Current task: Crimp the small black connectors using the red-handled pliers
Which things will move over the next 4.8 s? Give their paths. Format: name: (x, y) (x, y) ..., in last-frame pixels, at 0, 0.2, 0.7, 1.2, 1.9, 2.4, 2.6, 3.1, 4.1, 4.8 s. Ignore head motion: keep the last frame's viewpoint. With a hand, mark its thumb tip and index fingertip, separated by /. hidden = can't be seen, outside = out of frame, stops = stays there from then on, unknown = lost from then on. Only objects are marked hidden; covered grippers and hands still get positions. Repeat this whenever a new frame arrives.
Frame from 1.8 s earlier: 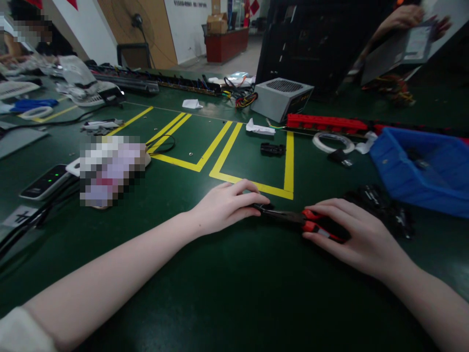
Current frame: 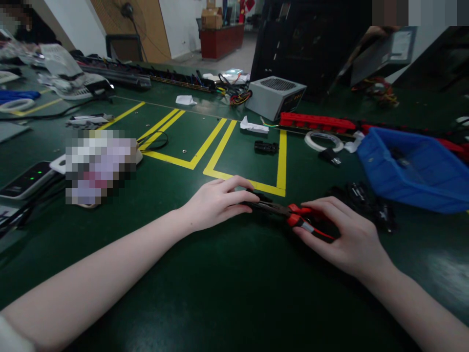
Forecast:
red-handled pliers: (295, 215) (297, 213) (301, 215) (301, 215) (303, 215) (302, 216) (306, 212) (306, 217) (304, 214) (311, 204)
small black connector: (257, 201) (253, 205) (252, 208) (252, 208) (253, 209) (252, 210) (254, 211) (254, 212) (254, 213) (250, 210)
left hand: (248, 208)/(257, 200) (248, 211)/(258, 198) (246, 215)/(255, 206) (247, 214)/(254, 206) (248, 215)/(254, 205) (248, 216)/(253, 205) (248, 219)/(252, 206) (248, 218)/(249, 210) (248, 220)/(248, 212) (250, 196)/(246, 208)
right hand: (298, 226)/(300, 208) (303, 224)/(306, 202) (313, 226)/(311, 197) (314, 225)/(317, 201) (316, 224)/(317, 198) (316, 224)/(320, 202) (317, 223)/(321, 199) (318, 227)/(320, 199) (317, 225)/(318, 200) (319, 214)/(325, 187)

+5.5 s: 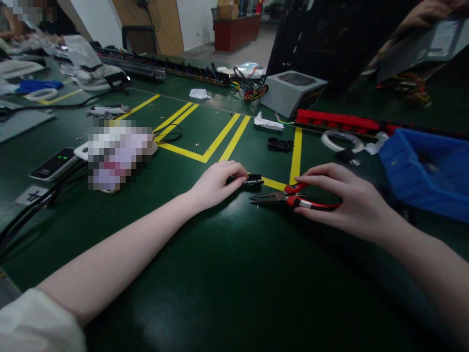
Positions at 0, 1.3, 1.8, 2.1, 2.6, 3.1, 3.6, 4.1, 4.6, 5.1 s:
red-handled pliers: (291, 197) (307, 229) (311, 217) (318, 218) (315, 213) (318, 217) (314, 217) (313, 217) (311, 218) (309, 219)
small black connector: (251, 182) (274, 198) (270, 207) (270, 207) (270, 207) (270, 207) (267, 205) stops
left hand: (246, 177)/(247, 180) (259, 209)/(259, 207) (261, 206)/(263, 205) (263, 194)/(270, 195) (267, 193)/(274, 189) (269, 197)/(275, 192) (263, 214)/(272, 197) (262, 212)/(276, 197) (261, 212)/(273, 199) (261, 212)/(273, 204)
right hand: (301, 205)/(295, 182) (313, 236)/(314, 208) (317, 227)/(318, 199) (318, 228)/(328, 199) (317, 225)/(325, 200) (318, 228)/(324, 206) (317, 230)/(318, 209) (316, 230)/(315, 210) stops

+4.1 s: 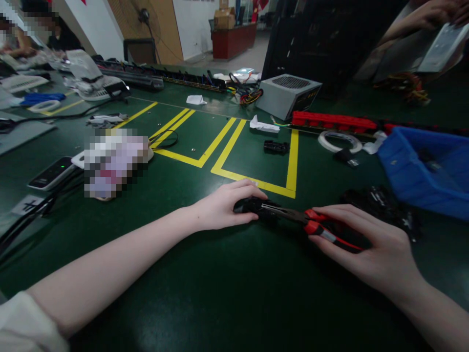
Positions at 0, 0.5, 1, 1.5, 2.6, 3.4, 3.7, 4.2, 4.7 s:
red-handled pliers: (309, 221) (307, 222) (305, 223) (306, 223) (330, 206) (323, 210) (301, 226) stops
small black connector: (260, 207) (260, 208) (260, 210) (263, 209) (265, 210) (271, 212) (266, 209) (262, 212) (260, 209)
left hand: (256, 216)/(270, 201) (256, 216)/(267, 203) (256, 217)/(267, 208) (256, 215)/(269, 207) (256, 211)/(267, 203) (257, 213)/(267, 211) (256, 214)/(263, 214) (260, 219)/(258, 216) (259, 217)/(256, 213)
right hand: (312, 234)/(310, 213) (311, 235)/(309, 213) (311, 236)/(308, 214) (311, 236)/(308, 213) (330, 216)/(331, 196) (322, 223)/(322, 195) (310, 238)/(305, 211) (311, 238)/(309, 211) (312, 237)/(310, 211)

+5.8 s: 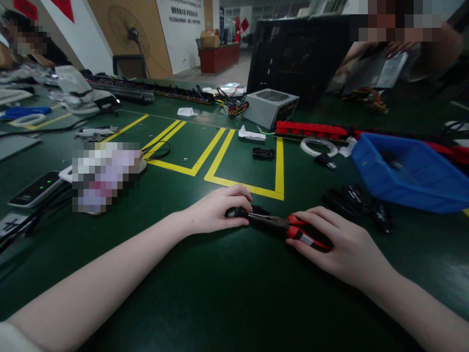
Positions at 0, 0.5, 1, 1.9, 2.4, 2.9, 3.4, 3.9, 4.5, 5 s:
left hand: (246, 223)/(249, 216) (244, 218)/(257, 201) (248, 218)/(255, 205) (248, 217)/(256, 204) (247, 217)/(255, 204) (248, 215)/(256, 204) (248, 214)/(256, 205) (247, 216)/(256, 206) (248, 213)/(261, 201) (247, 213)/(259, 203)

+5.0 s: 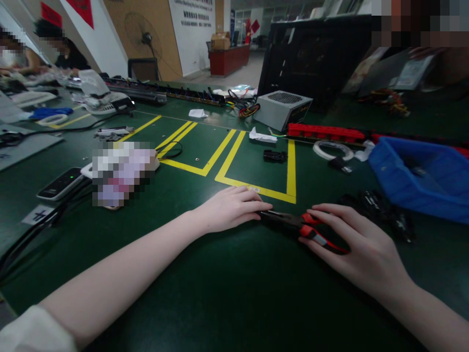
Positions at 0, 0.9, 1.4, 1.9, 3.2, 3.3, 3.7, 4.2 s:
small black connector: (266, 215) (261, 214) (262, 215) (262, 214) (258, 225) stops
left hand: (259, 215)/(271, 206) (261, 221)/(270, 205) (259, 223)/(267, 207) (260, 224)/(263, 208) (263, 242)/(276, 207) (262, 242)/(277, 206) (263, 243)/(278, 207) (268, 248)/(278, 207)
right hand: (310, 236)/(308, 214) (309, 239)/(306, 217) (308, 243)/(303, 218) (305, 245)/(304, 225) (308, 238)/(307, 214) (308, 238)/(306, 214) (309, 240)/(303, 216) (307, 241)/(304, 218)

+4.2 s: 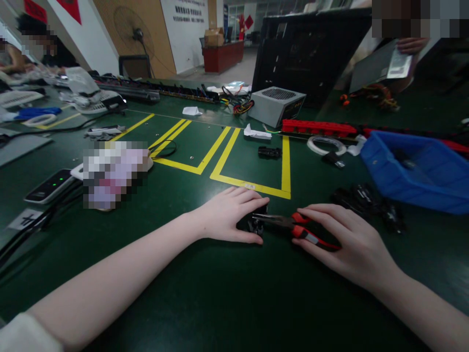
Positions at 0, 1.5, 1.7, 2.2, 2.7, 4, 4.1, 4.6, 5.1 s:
red-handled pliers: (296, 226) (314, 239) (313, 240) (306, 237) (304, 237) (303, 240) (303, 241) (302, 236) (303, 240)
small black connector: (256, 221) (258, 239) (266, 248) (267, 256) (266, 261) (259, 248) stops
left hand: (263, 243)/(272, 202) (276, 271)/(266, 229) (293, 286)/(271, 239) (293, 292)/(264, 252) (288, 307)/(260, 252) (262, 239)/(264, 233) (261, 240)/(262, 235) stops
right hand: (301, 236)/(298, 213) (314, 231)/(306, 223) (308, 234)/(308, 227) (306, 235)/(301, 227) (305, 235)/(299, 226) (307, 238)/(301, 232) (307, 237)/(300, 232) (305, 235)/(292, 222) (308, 237)/(295, 230)

